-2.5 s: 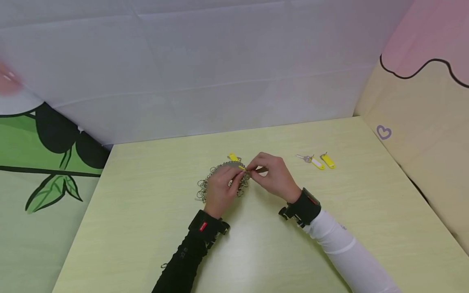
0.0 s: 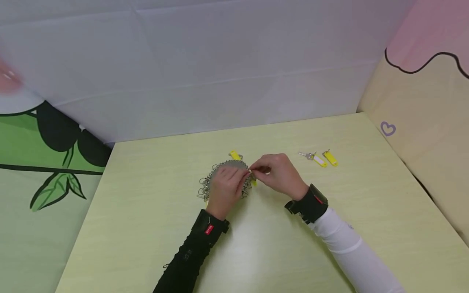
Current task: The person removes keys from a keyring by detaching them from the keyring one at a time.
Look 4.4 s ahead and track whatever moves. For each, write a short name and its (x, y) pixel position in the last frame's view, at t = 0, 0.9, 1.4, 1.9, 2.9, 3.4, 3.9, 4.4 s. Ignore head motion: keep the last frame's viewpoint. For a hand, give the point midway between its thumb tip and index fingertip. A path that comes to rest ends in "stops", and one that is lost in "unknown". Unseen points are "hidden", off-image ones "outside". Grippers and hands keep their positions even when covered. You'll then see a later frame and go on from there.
right hand: (245, 171) (246, 166) (245, 166) (247, 165) (244, 169) (240, 169) (237, 168) (235, 170)

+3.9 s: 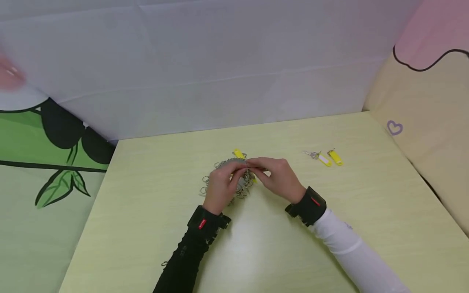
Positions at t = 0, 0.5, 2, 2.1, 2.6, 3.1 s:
key with yellow tag: (251, 177) (250, 175) (250, 174) (250, 175) (254, 173) (280, 153)
right hand: (242, 167) (239, 169) (240, 171) (240, 172) (246, 167) (276, 144)

